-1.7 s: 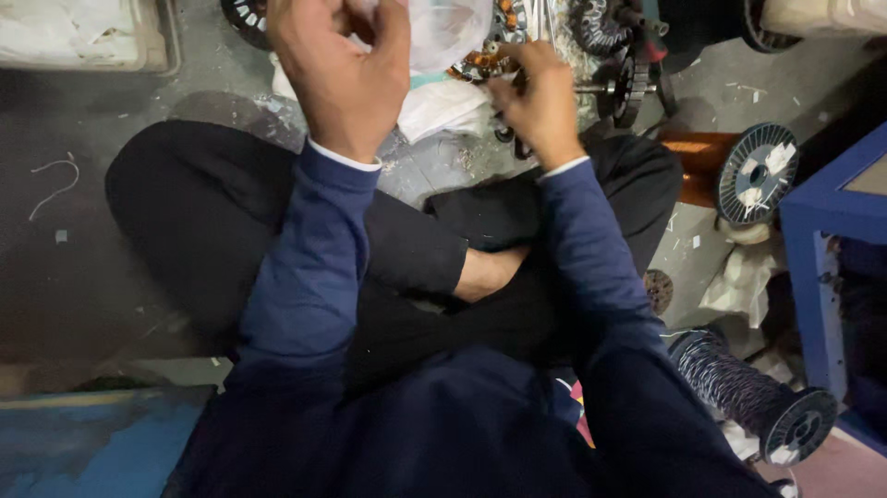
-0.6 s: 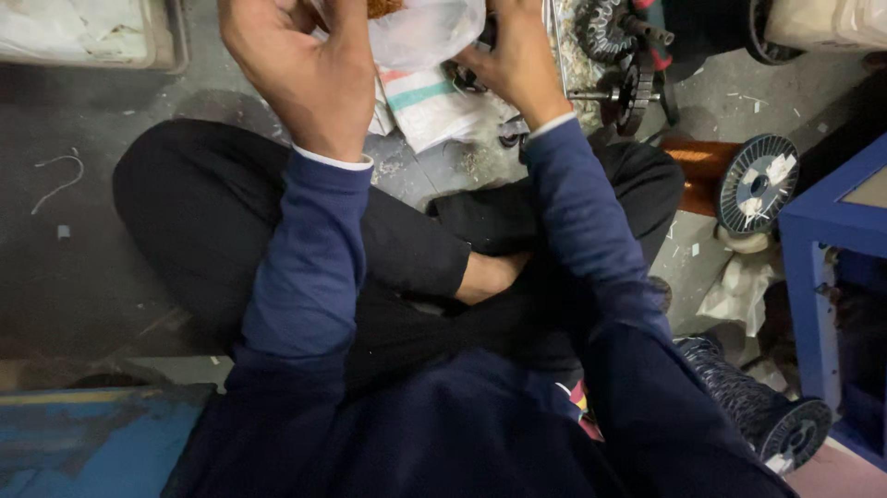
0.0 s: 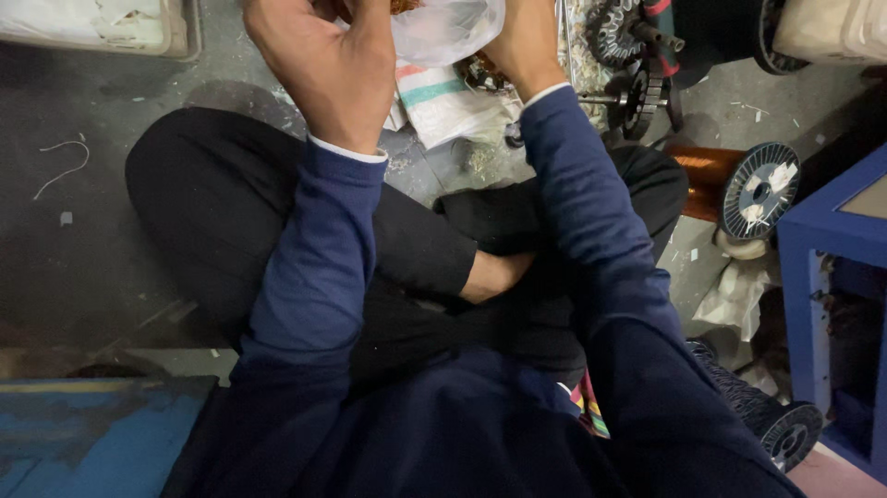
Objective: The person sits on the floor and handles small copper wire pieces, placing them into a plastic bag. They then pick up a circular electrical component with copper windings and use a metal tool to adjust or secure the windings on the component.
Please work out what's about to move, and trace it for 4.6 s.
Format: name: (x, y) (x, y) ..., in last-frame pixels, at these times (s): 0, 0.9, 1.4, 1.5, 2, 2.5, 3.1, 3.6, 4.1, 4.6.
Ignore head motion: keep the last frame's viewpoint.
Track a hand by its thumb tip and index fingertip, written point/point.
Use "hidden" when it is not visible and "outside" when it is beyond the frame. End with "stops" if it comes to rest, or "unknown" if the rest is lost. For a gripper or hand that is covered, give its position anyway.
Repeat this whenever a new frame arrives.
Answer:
clear plastic bag: (441, 22) (448, 26) (461, 35) (459, 34) (442, 26) (445, 26) outside outside outside outside
round stator with copper windings: (482, 66) (507, 57) (507, 57) (507, 57) (501, 32) (527, 18) (485, 72) (483, 33) (506, 28) (495, 43)
left hand: outside/(356, 1) outside outside/(390, 25) outside/(394, 11) outside outside outside outside (485, 17)/outside outside/(471, 18)

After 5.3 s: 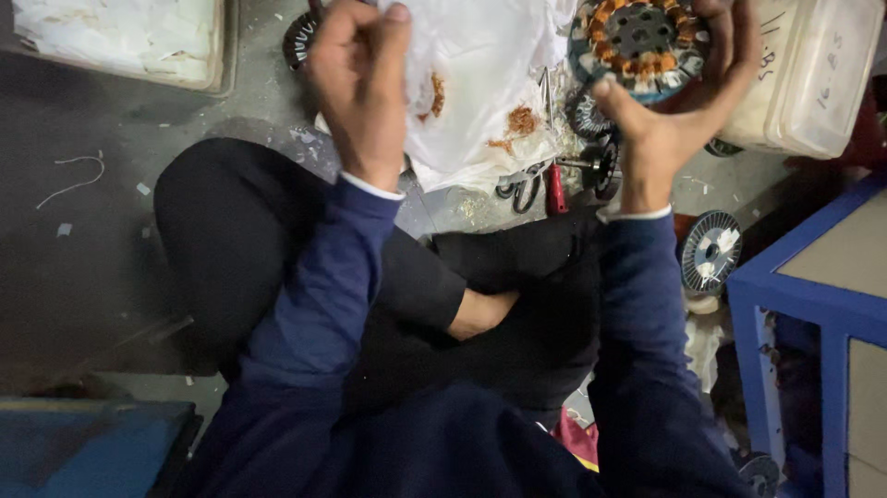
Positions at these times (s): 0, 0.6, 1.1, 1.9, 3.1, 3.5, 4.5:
clear plastic bag: (450, 80) (374, 92) (379, 97) (391, 108) (407, 112) stops
round stator with copper windings: (640, 39) (566, 99) (573, 89) (546, 79) stops
bunch of copper wire scraps: (521, 120) (521, 120) (521, 120) (501, 145) (470, 146) (466, 149) hidden
left hand: (394, 9)/(392, 41) (288, 9)/(294, 52) (286, 18)/(292, 62) (308, 16)/(306, 64) (323, 35)/(317, 65) (319, 37)/(313, 64) (327, 37)/(319, 87)
right hand: (602, 89)/(740, 10) (528, 119)/(584, 83) (556, 113)/(574, 90) (500, 158)/(496, 122) (468, 142)/(456, 106) (472, 161)/(450, 138) (438, 167)/(438, 150)

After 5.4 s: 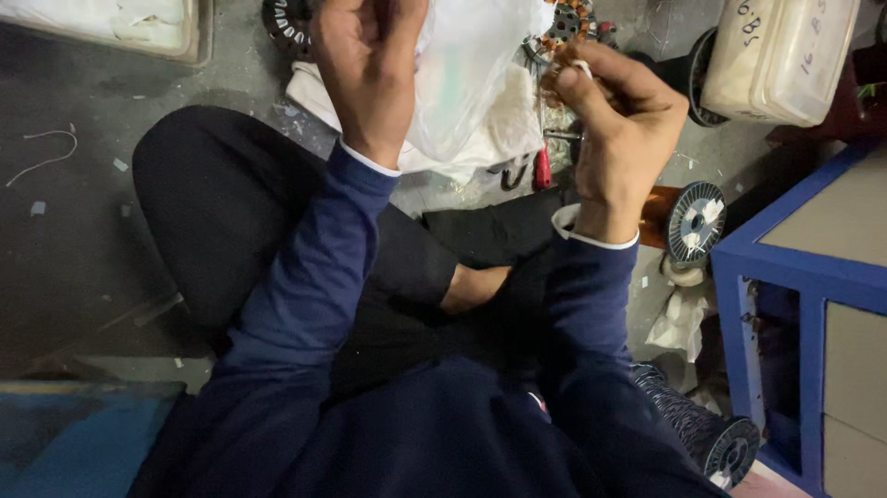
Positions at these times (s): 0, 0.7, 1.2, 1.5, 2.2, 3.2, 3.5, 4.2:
clear plastic bag: (462, 69) (450, 84) (450, 78) (452, 79) stops
left hand: outside/(400, 28) outside/(408, 33) outside/(388, 18) outside/(386, 31) outside/(386, 33) (402, 3)/(379, 52) (400, 4)/(380, 39) (402, 1)/(375, 32)
right hand: (563, 76)/(573, 52) (482, 96)/(483, 59) (475, 159)/(459, 125) (476, 168)/(460, 148) (468, 178)/(471, 133) (467, 167)/(462, 162) (465, 167)/(457, 155) (480, 153)/(480, 147)

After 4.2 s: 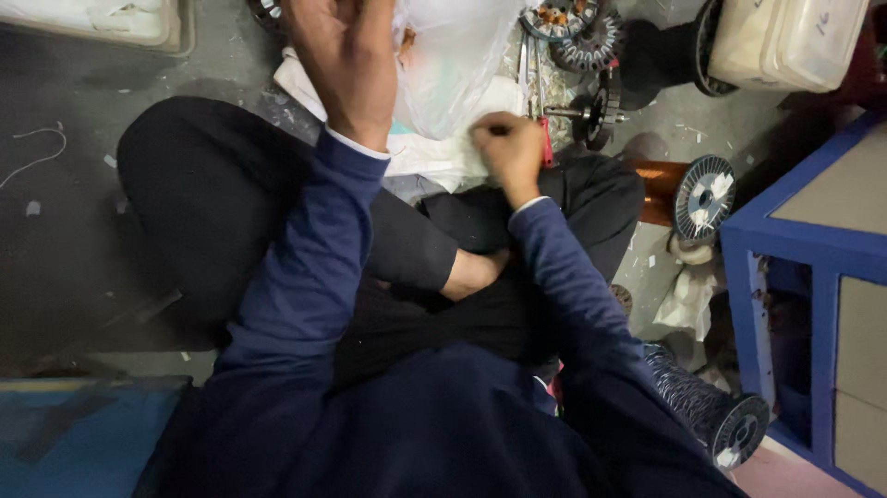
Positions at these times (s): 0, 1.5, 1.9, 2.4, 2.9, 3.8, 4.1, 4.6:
clear plastic bag: (450, 58) (60, 99) stops
round stator with copper windings: (557, 14) (562, 24) (562, 18) (565, 16) (572, 35) (438, 70) (452, 51) (326, 42)
large black-handled scissors: (524, 83) (524, 83) (524, 83) (524, 83) (524, 83) (524, 83) (559, 94) (560, 89)
folded white woven sack with green and red print: (427, 145) (427, 145) (427, 145) (427, 145) (427, 116) (467, 124) stops
left hand: outside/(359, 6) (243, 62)/(217, 51) (500, 30)/(499, 9) (481, 112)/(483, 77) (446, 195)/(445, 155) (364, 10)/(460, 7) outside (192, 31)/outside
right hand: (482, 130)/(481, 124) (545, 49)/(572, 14) (554, 35)/(564, 0) (543, 36)/(569, 2) (552, 78)/(585, 46) (562, 148)/(571, 135) (529, 138)/(554, 131) (532, 126)/(552, 126)

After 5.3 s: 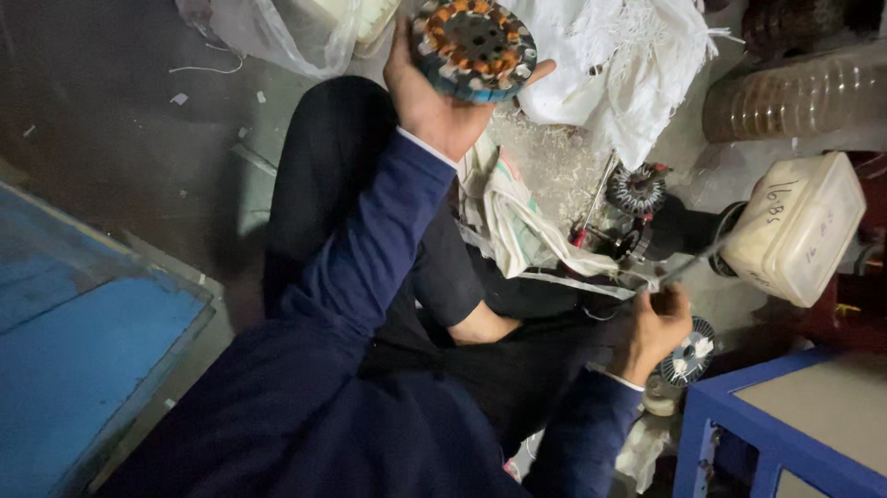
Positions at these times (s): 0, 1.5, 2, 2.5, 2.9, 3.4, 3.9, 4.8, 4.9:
round stator with copper windings: (474, 47) (380, 8) (375, 27) (369, 45) (366, 42) (370, 31) (371, 26) stops
large black-handled scissors: (679, 270) (471, 119) (372, 78) (375, 68) (380, 62) (414, 30) (430, 79) (378, 114) (369, 114)
left hand: (402, 10)/outside (313, 13)/outside unknown
right hand: (646, 286)/(667, 279) (519, 205)/(567, 157) (454, 136)/(474, 70) (469, 123)/(481, 90) (440, 109)/(457, 85) (490, 85)/(493, 64) (553, 138)/(548, 115) (458, 187)/(511, 178) (468, 187)/(501, 175)

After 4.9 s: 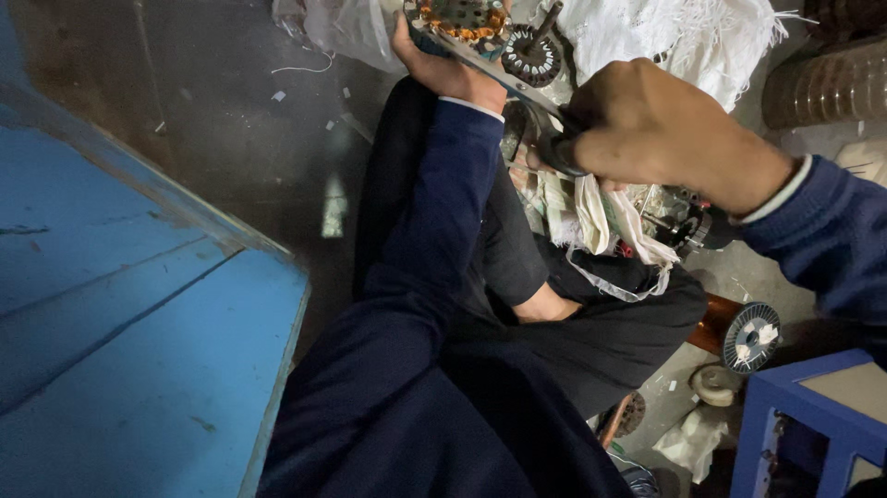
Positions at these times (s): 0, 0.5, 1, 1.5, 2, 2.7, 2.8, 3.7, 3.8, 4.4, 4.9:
round stator with copper windings: (457, 15) (463, 17) (466, 19) (483, 16) (479, 23) (477, 27) (472, 25) (461, 28) (462, 20) (464, 33) (455, 52)
large black-handled scissors: (521, 90) (534, 84) (544, 79) (622, 37) (509, 32) (477, 31) (482, 30) (522, 20) (560, 43) (567, 71) (544, 19)
left hand: (401, 21)/outside (409, 24)/outside (410, 27)/outside (419, 8)/outside (408, 5)/outside (416, 25)/outside (419, 27)/outside (401, 40)/outside (400, 33)/outside (400, 28)/outside (399, 68)/(433, 12)
right hand: (578, 158)/(609, 147) (595, 161)/(624, 147) (612, 148)/(617, 105) (617, 136)/(674, 85) (522, 111)/(573, 76) (510, 100)/(555, 74) (508, 100)/(547, 68) (582, 75)/(593, 35) (628, 116)/(649, 63) (567, 148)/(612, 119) (580, 81)/(628, 39)

